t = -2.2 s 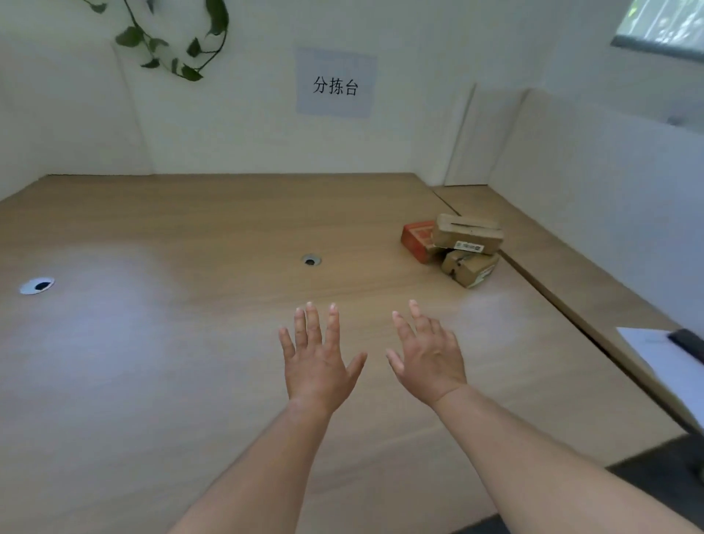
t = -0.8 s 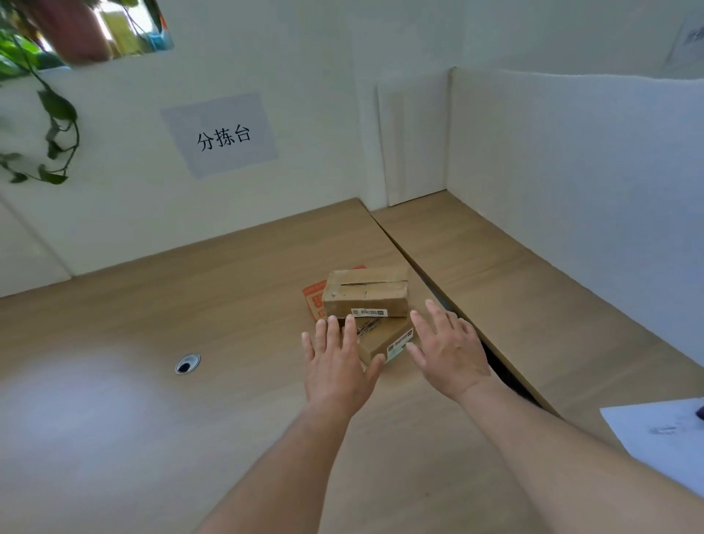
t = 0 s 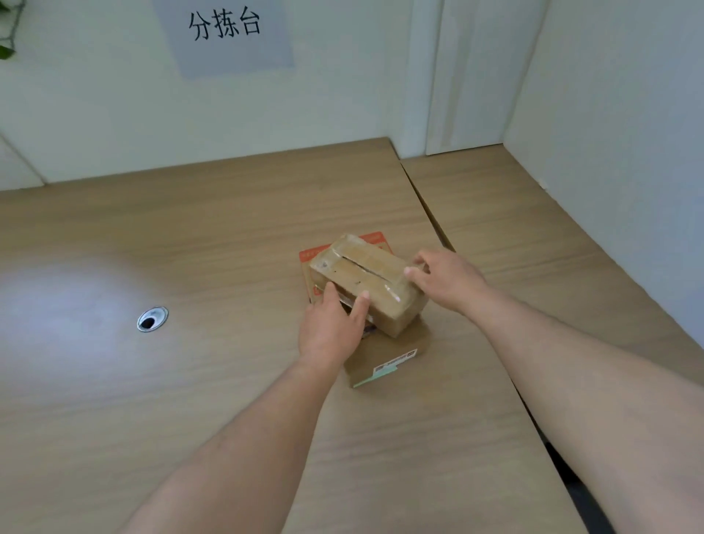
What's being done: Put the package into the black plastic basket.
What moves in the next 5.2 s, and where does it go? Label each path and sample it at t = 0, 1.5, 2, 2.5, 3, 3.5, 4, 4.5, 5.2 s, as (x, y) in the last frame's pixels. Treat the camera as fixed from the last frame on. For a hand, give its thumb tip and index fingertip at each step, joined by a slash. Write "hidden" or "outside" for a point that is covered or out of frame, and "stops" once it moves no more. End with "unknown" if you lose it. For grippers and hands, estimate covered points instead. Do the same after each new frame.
taped brown cardboard box: (368, 282) outside outside hidden hidden hidden hidden hidden hidden
left hand: (366, 289)/(342, 289) outside unknown
right hand: (406, 268)/(413, 265) outside outside unknown

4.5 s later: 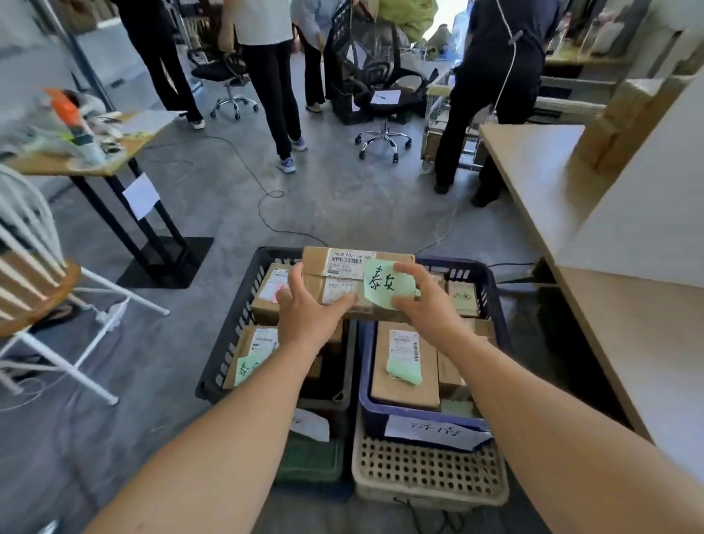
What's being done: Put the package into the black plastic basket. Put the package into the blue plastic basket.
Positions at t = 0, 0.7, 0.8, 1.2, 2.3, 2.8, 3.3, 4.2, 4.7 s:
taped brown cardboard box: (357, 283) (292, 317) (292, 314) (288, 281) (282, 269) (282, 269) (282, 269) hidden hidden
left hand: (355, 292)/(301, 261) (269, 329)/(261, 309) (268, 328)/(266, 309) (258, 296)/(263, 280) (281, 291)/(278, 267) (347, 347)/(339, 312) (556, 507)/(532, 409) outside unknown
right hand: (396, 297)/(394, 265) (319, 325)/(319, 294) (320, 323)/(319, 293) (312, 292)/(312, 271) (308, 294)/(315, 281) (367, 347)/(384, 325) (584, 521)/(645, 475) unknown

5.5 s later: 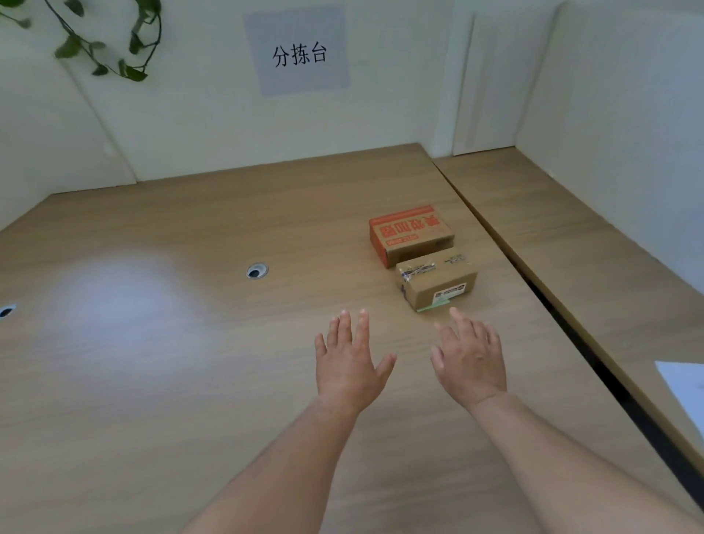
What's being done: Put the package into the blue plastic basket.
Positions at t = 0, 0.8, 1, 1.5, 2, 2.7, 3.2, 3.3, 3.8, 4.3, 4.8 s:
brown box with printed tape: (437, 280) (437, 279) (429, 283) (375, 306) (215, 390) outside outside outside outside outside hidden
left hand: (392, 345)/(360, 303) (423, 272)/(393, 253) (413, 283)/(388, 263) (355, 314)/(321, 286) (168, 431)/(135, 383) outside outside outside unknown
right hand: (441, 373)/(445, 345) (461, 261)/(475, 246) (452, 272)/(465, 256) (396, 302)/(414, 257) (244, 391)/(237, 326) outside outside outside outside outside unknown

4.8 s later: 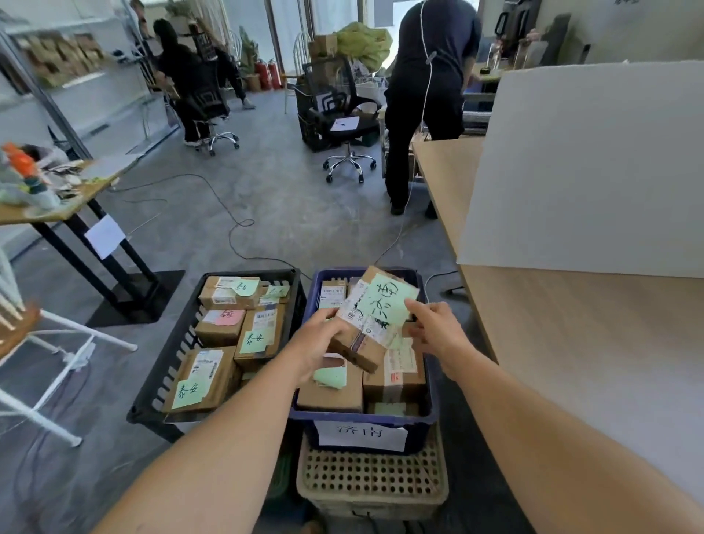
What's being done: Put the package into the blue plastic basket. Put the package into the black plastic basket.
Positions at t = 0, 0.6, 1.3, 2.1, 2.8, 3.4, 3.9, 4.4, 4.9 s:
brown box with printed tape: (371, 317) (328, 297) (348, 335) (372, 283) stops
left hand: (347, 325)/(350, 312) (292, 284)/(289, 285) (325, 338)/(321, 314) (350, 293)/(353, 278) (355, 301)/(346, 281) (388, 328)/(373, 296) (469, 453)/(456, 385) outside unknown
right hand: (406, 301)/(416, 306) (354, 296)/(364, 286) (368, 344)/(367, 332) (387, 290)/(388, 275) (391, 303)/(389, 289) (407, 329)/(410, 306) (489, 468)/(518, 431) outside unknown

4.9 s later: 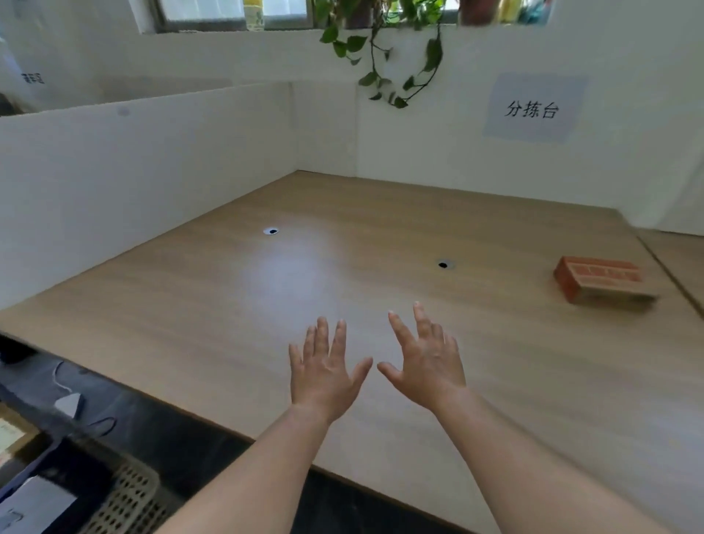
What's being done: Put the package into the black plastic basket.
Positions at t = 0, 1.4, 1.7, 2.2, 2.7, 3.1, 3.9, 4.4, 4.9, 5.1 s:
cardboard box with red print: (604, 282) (604, 282) (604, 282) (599, 284) (571, 300) (509, 315) (320, 350) (221, 355) (180, 305) (176, 307)
left hand: (368, 353)/(337, 315) (592, 299)/(569, 273) (602, 282)/(576, 262) (580, 283)/(564, 261) (566, 283)/(539, 275) (481, 269)/(464, 292) (270, 348)/(267, 330) (165, 371)/(159, 375) (139, 335)/(125, 322) (132, 326)/(118, 313)
right hand: (378, 357)/(393, 305) (648, 320)/(661, 303) (656, 295)/(673, 289) (631, 291)/(637, 284) (596, 306)/(613, 301) (556, 272)/(550, 304) (362, 328)/(357, 303) (257, 328)/(261, 329) (209, 295)/(223, 264) (206, 296)/(220, 278)

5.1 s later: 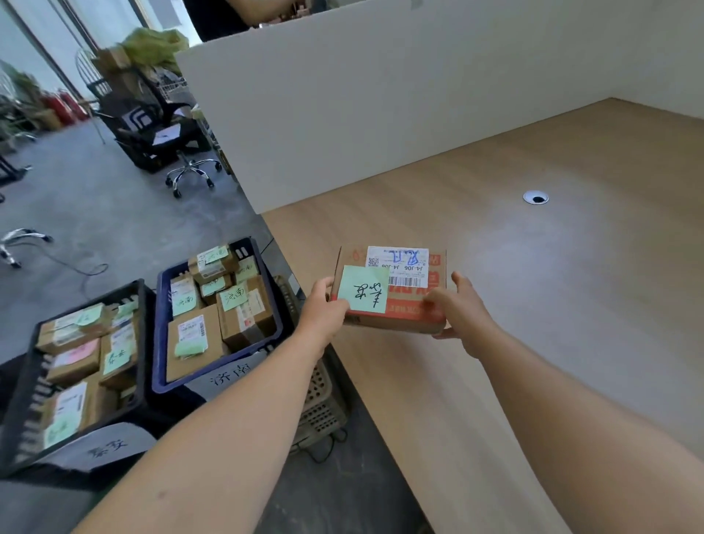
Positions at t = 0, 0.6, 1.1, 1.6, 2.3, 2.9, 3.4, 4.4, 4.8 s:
cardboard box with red print: (391, 288) (361, 301) (291, 283) (210, 273) (145, 278) (136, 290) (93, 307) (71, 353) (64, 353)
left hand: (344, 302)/(337, 276) (327, 311)/(310, 290) (263, 298)/(231, 287) (180, 298)/(173, 280) (105, 300)/(89, 285) (83, 293)/(83, 295) (59, 341)/(46, 318) (40, 379)/(37, 364) (35, 382)/(34, 363)
right hand: (428, 296)/(451, 270) (386, 313)/(417, 281) (319, 287)/(331, 293) (232, 279)/(243, 275) (156, 285)/(192, 267) (163, 279)/(164, 261) (118, 306)/(108, 280) (95, 355)/(92, 340) (96, 351)/(88, 348)

